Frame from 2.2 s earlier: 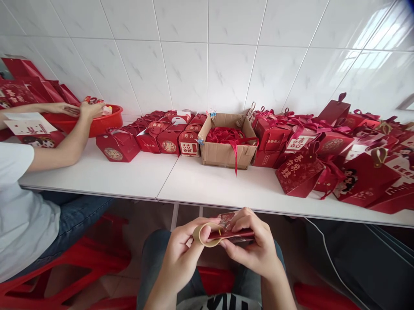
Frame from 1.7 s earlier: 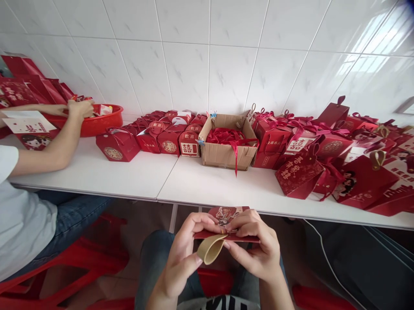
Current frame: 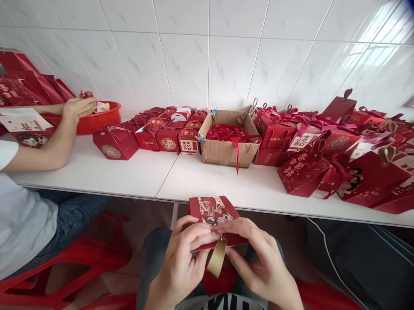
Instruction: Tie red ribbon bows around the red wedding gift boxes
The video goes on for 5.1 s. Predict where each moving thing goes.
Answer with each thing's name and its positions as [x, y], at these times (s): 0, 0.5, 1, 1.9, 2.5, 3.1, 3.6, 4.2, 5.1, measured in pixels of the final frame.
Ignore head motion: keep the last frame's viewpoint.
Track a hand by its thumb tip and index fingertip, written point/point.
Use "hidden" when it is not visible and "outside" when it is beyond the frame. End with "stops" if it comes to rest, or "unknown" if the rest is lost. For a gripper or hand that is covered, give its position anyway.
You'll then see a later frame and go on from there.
red gift box with illustrated panel and gold loop: [215, 219] [211, 220] [210, 222] [209, 222] [208, 221] [221, 248] [255, 224] [285, 166] outside
red gift box with gold lettering: [302, 173] [302, 173] [302, 173] [302, 173] [302, 173] [302, 173] [302, 173] [374, 194] outside
left hand: [211, 242]/[213, 231] [207, 243]/[220, 242] [207, 248]/[221, 249] [203, 247]/[207, 247] [204, 247]/[202, 245] [217, 230]/[207, 217] [235, 209]/[221, 180] [232, 201]/[234, 189] [234, 200]/[237, 192]
right hand: [230, 250]/[222, 231] [231, 256]/[224, 247] [235, 263]/[224, 251] [221, 262]/[223, 251] [222, 254]/[224, 252] [227, 235]/[224, 238] [274, 219]/[276, 214] [288, 166]/[303, 167] outside

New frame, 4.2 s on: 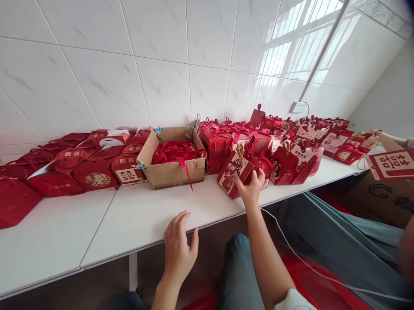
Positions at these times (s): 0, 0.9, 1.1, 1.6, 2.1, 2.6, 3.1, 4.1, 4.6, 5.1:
red gift box with illustrated panel and gold loop: [234, 174] [339, 177] [330, 169] [316, 162] [316, 163] hidden hidden hidden hidden hidden
red gift box with gold lettering: [288, 180] [360, 184] [345, 174] [324, 161] [327, 163] hidden hidden hidden hidden hidden
left hand: [194, 229]/[191, 214] [196, 226]/[197, 216] [195, 225]/[196, 215] [195, 225]/[197, 216] [195, 228]/[198, 218] [178, 243]/[181, 227] [145, 250]/[147, 233] [157, 191]/[157, 174] [173, 193]/[175, 188] [175, 200]/[175, 195]
right hand: [235, 175]/[246, 172] [344, 174]/[357, 177] [332, 165]/[343, 168] [311, 157]/[321, 155] [351, 166]/[370, 156] [217, 202]/[214, 191] [216, 204]/[213, 198] [187, 215]/[182, 205] [218, 191]/[214, 190] [189, 141]/[187, 142]

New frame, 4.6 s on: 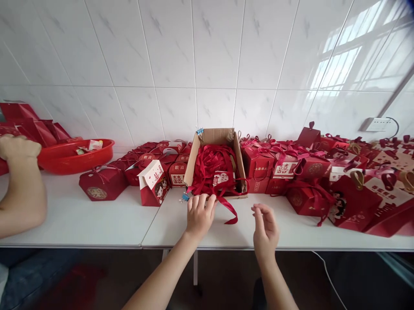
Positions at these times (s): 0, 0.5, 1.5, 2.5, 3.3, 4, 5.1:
gold handle strap: hidden hidden hidden [237, 258] [242, 284] [237, 302] [243, 277]
left hand: [214, 201]/[215, 196] [215, 207]/[214, 202] [214, 207]/[214, 202] [225, 242]/[226, 239] [236, 283]/[234, 280] [232, 286]/[235, 288] [159, 182]/[137, 173]
right hand: [258, 210]/[253, 207] [232, 154]/[229, 155] [245, 134]/[248, 131] [273, 295]/[262, 287] [243, 289]/[247, 288] [235, 294]/[236, 290] [246, 269]/[248, 272]

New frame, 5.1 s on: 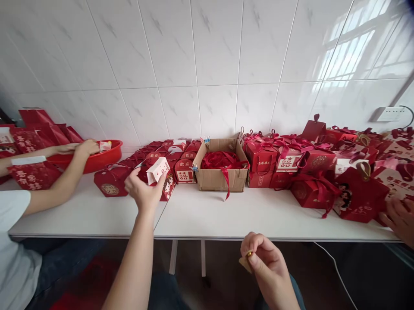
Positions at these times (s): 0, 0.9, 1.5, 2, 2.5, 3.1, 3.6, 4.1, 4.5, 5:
red and cream gift box with cartoon couple: [160, 178] [217, 209] [231, 245] [231, 249] [232, 254] [237, 230] [248, 213] [258, 211] [226, 236] [218, 299]
gold handle strap: [246, 262] [254, 265] [241, 240] [235, 241] [238, 241] hidden hidden [267, 246] [220, 237] [197, 292]
left hand: [166, 177]/[145, 169] [208, 197]/[205, 196] [221, 239]/[218, 233] [224, 245]/[223, 238] [229, 258]/[227, 248] [252, 266]/[252, 267] [263, 254]/[262, 240] [258, 250]/[253, 251] [192, 245]/[188, 246] [186, 258]/[189, 251]
right hand: [248, 254]/[251, 257] [253, 257]/[256, 261] [241, 240]/[243, 244] [238, 242]/[238, 245] [241, 244]/[248, 241] [262, 232]/[273, 242] [284, 220]/[288, 235] [290, 219]/[292, 232] [249, 235]/[260, 239] [229, 282]/[244, 286]

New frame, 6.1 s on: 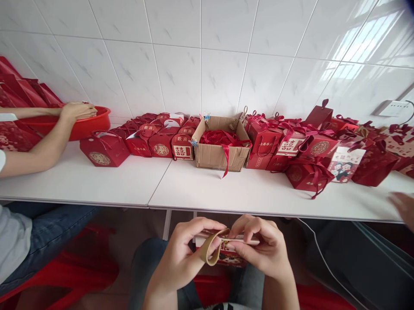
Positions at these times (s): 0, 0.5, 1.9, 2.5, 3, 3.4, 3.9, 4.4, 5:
red and cream gift box with cartoon couple: [221, 248] [224, 246] [225, 241] [222, 238] [219, 236] [217, 237] [218, 258] [221, 247] [224, 237]
gold handle strap: [211, 248] [212, 250] [212, 228] [210, 226] [214, 227] [214, 228] [216, 234] [225, 229] [238, 210]
left hand: [221, 239]/[228, 234] [223, 242]/[228, 238] [219, 224]/[214, 208] [220, 221]/[209, 208] [218, 221]/[212, 212] [216, 223]/[214, 223] [216, 226]/[213, 230] [217, 230]/[216, 210] [225, 223]/[222, 224]
right hand: [230, 246]/[246, 249] [232, 246]/[248, 245] [229, 231]/[232, 225] [226, 227]/[229, 229] [227, 232]/[224, 224] [225, 229]/[224, 226] [228, 238]/[221, 237] [235, 230]/[227, 230] [232, 217]/[236, 222]

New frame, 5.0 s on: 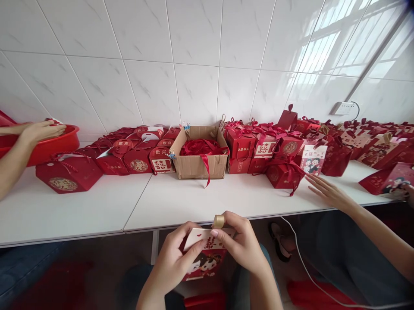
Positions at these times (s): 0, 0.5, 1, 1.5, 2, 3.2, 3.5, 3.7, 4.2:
red and cream gift box with cartoon couple: [206, 255] [204, 260] [199, 245] [261, 199] [254, 189] [308, 200] [338, 193] [325, 177] [319, 170]
gold handle strap: [218, 222] [221, 217] [191, 208] [267, 162] [259, 166] [326, 180] [360, 173] [342, 157] [328, 149]
left hand: [206, 239]/[204, 241] [206, 237]/[206, 234] [189, 226]/[188, 219] [189, 216]/[187, 206] stops
right hand: [212, 231]/[217, 236] [215, 223]/[218, 231] [214, 245]/[212, 220] [270, 208]/[279, 197] [253, 199]/[265, 195] [303, 212]/[320, 210] [321, 197]/[349, 199] [315, 184]/[324, 184] [309, 191]/[311, 184]

